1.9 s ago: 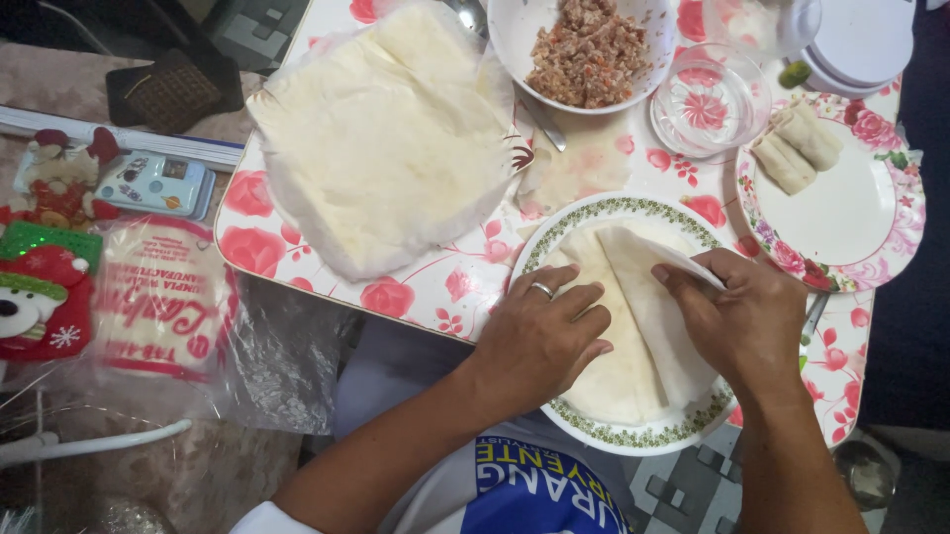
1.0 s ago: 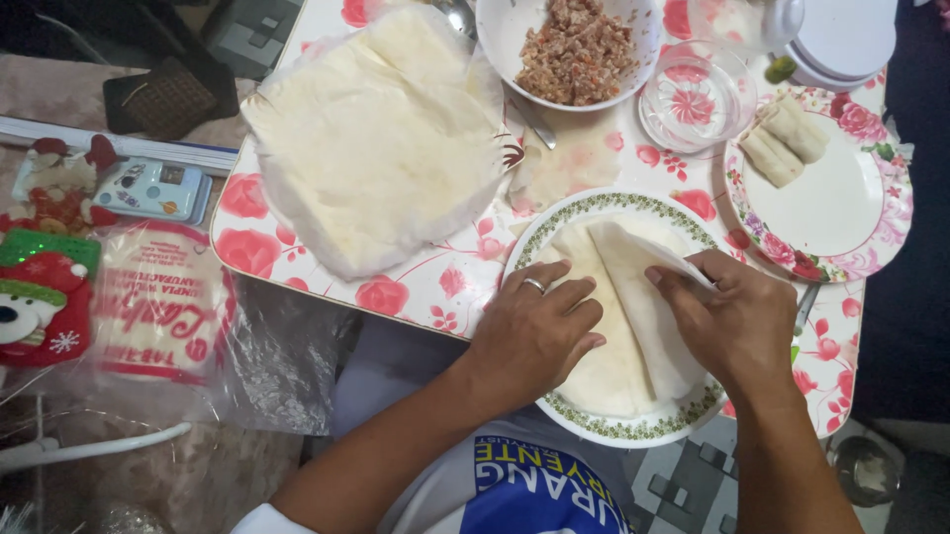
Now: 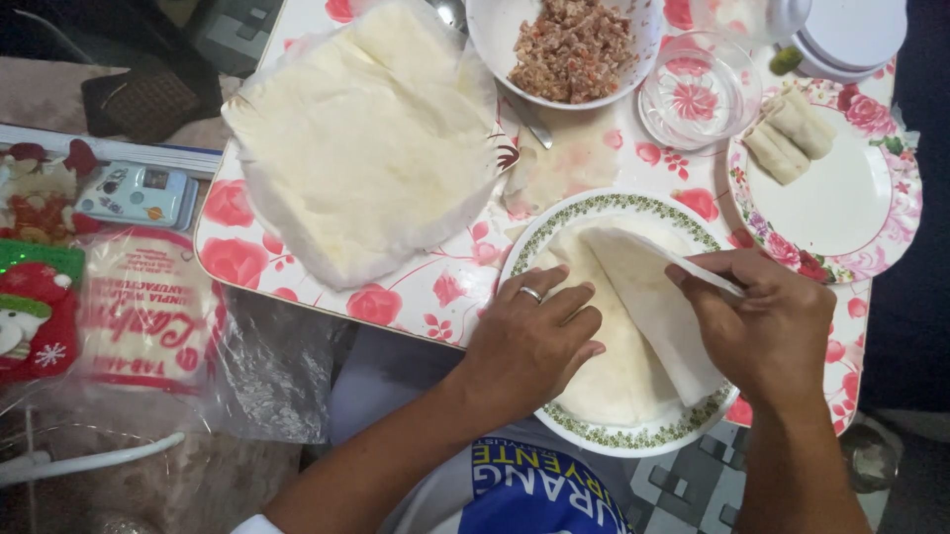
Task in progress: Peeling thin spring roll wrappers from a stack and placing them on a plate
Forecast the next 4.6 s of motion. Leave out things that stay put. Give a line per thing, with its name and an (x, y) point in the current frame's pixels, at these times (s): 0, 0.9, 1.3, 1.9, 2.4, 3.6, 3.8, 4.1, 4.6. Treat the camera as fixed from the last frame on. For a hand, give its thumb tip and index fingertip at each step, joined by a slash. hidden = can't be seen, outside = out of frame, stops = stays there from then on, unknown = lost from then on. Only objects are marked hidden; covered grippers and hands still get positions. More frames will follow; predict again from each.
thin translucent spring roll wrapper: (656, 300) (664, 307) (633, 290) (649, 306) (647, 305) (654, 310) (653, 308) (659, 308) (662, 309)
left hand: (594, 349)/(585, 327) (605, 372)/(594, 342) (608, 367)/(595, 332) (604, 369)/(591, 334) stops
right hand: (679, 272)/(691, 263) (682, 284)/(688, 268) (624, 278)/(660, 265) (641, 265)/(681, 288) (649, 266)/(676, 278) (669, 268)/(699, 285) (673, 270)/(701, 278) (677, 272)/(703, 284) (685, 272)/(709, 271)

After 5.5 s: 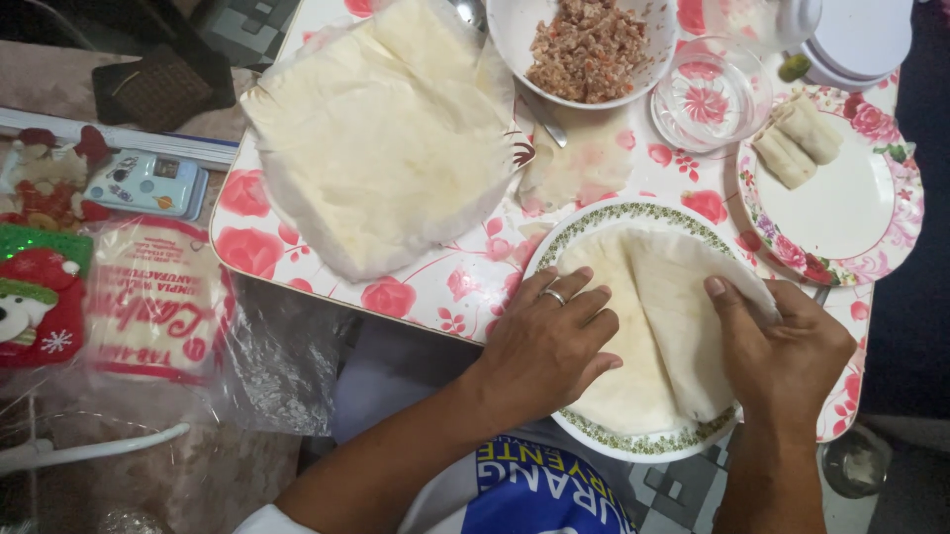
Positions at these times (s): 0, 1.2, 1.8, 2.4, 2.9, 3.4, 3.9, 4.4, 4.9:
thin translucent spring roll wrapper: (686, 309) (685, 307) (649, 281) (666, 285) (678, 284) (695, 284) (698, 287) (701, 292) (704, 301)
left hand: (616, 364)/(604, 327) (609, 348)/(595, 319) (627, 374)/(597, 335) (627, 376)/(602, 331) (625, 376)/(600, 330) (626, 377)/(601, 330) (624, 374)/(598, 333) (656, 288)/(685, 210) (658, 269)/(649, 261)
right hand: (717, 281)/(735, 282) (679, 262)/(692, 258) (659, 276)/(685, 251) (687, 270)/(701, 273) (708, 273)/(729, 289) (731, 272)/(752, 257) (732, 281)/(763, 253) (724, 289)/(746, 306) (713, 290)/(746, 257)

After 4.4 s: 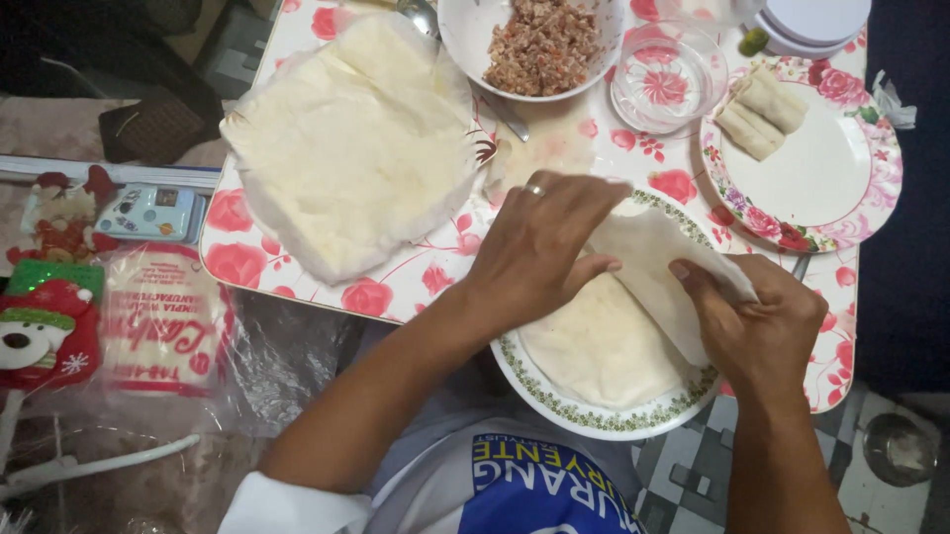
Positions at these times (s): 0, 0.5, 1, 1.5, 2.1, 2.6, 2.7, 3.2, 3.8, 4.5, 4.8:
left hand: (614, 268)/(625, 188) (612, 249)/(602, 242) (576, 326)/(575, 283) (570, 333)/(562, 305) (570, 331)/(560, 301) (570, 329)/(561, 298) (571, 329)/(561, 298) (571, 327)/(562, 299) (571, 328)/(562, 297) (573, 329)/(562, 303) (578, 341)/(576, 297)
right hand: (683, 264)/(706, 278) (670, 265)/(697, 230) (664, 255)/(684, 252) (672, 255)/(691, 254) (684, 253)/(711, 231) (685, 255)/(708, 240) (687, 256)/(713, 236) (686, 256)/(704, 246) (690, 251)/(714, 230) (683, 264)/(700, 256) (678, 266)/(691, 260)

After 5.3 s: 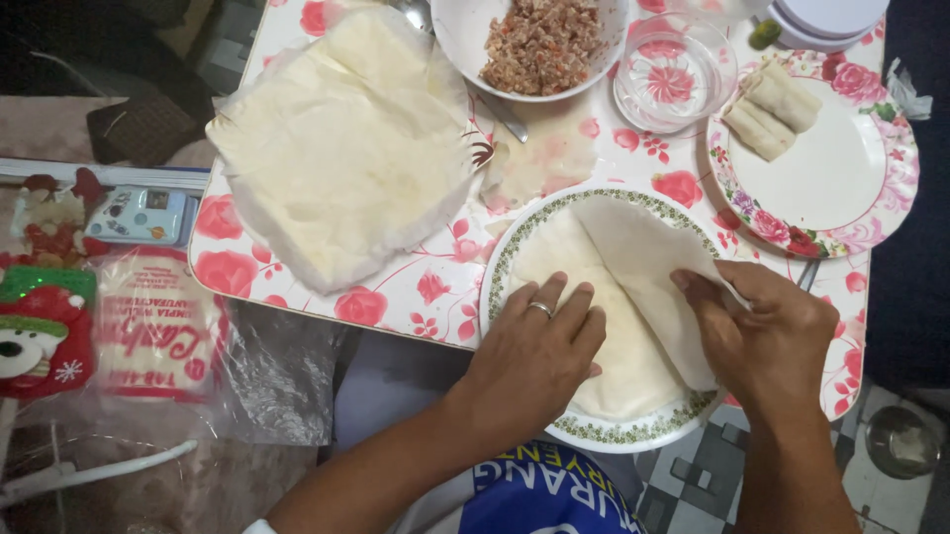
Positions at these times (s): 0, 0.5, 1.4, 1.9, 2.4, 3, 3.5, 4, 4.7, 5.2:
thin translucent spring roll wrapper: (655, 273) (663, 275) (669, 279) (706, 281) (689, 254) (695, 265) (709, 321) (700, 311) (659, 303) (653, 284)
left hand: (595, 368)/(595, 311) (594, 374)/(598, 313) (628, 270)/(640, 205) (660, 223)/(663, 215) (633, 211)/(623, 210) (691, 214)/(699, 201) (732, 267)/(744, 280) (701, 279)/(708, 269) (659, 320)/(698, 250) (668, 272)/(668, 235)
right hand: (681, 275)/(703, 273) (684, 258)/(709, 254) (693, 270)/(703, 248) (685, 348)/(772, 247) (720, 308)/(756, 251) (681, 319)/(728, 285) (673, 356)/(701, 383) (698, 344)/(716, 350) (685, 287)/(676, 288) (671, 321)/(678, 305)

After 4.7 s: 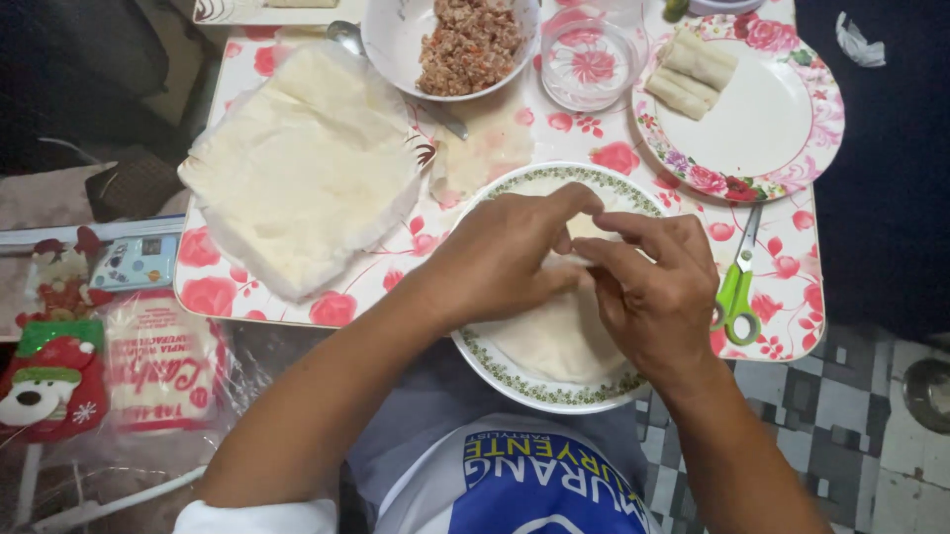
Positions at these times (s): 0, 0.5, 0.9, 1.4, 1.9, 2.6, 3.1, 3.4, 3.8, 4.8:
thin translucent spring roll wrapper: (572, 260) (573, 246) (572, 255) (549, 240) (569, 240) (582, 233) (591, 254) (588, 248) (568, 247) (572, 249)
round stack of spring roll wrappers: (564, 294) (564, 294) (564, 294) (549, 294) (537, 293) (560, 267) (564, 267) (565, 268) (552, 273) (555, 276)
left hand: (574, 275)/(596, 206) (582, 232)/(579, 199) (594, 214)/(587, 204) (550, 197)/(541, 192) (591, 205)/(564, 201) (592, 280)/(594, 263) (595, 253)/(568, 248) (591, 240)/(563, 237) (575, 236)/(545, 236) (586, 234)/(567, 225)
right hand: (595, 242)/(583, 243) (602, 280)/(605, 263) (600, 280)/(594, 260) (591, 305)/(593, 281) (562, 330)/(579, 294) (566, 336)/(587, 298) (565, 335)/(584, 307) (567, 335)/(583, 306) (580, 329)/(594, 311) (596, 303)/(598, 282)

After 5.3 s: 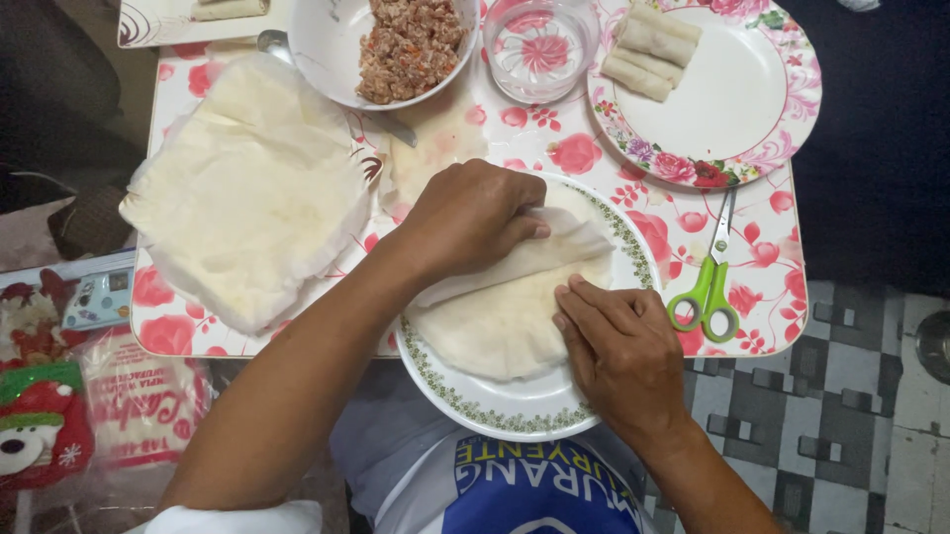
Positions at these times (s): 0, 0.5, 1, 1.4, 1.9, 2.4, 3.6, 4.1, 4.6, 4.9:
thin translucent spring roll wrapper: (522, 249) (521, 249) (521, 252) (519, 253) (519, 250) (523, 253) (520, 246) (520, 255) (536, 231) (537, 226)
left hand: (534, 226)/(540, 204) (528, 220)/(530, 206) (529, 223)/(534, 203) (522, 220)/(515, 214) (518, 218)/(511, 212) (540, 234)/(546, 206) (537, 219)/(527, 204) (487, 301)/(479, 268) (505, 213)/(509, 196) (505, 200)/(508, 185)

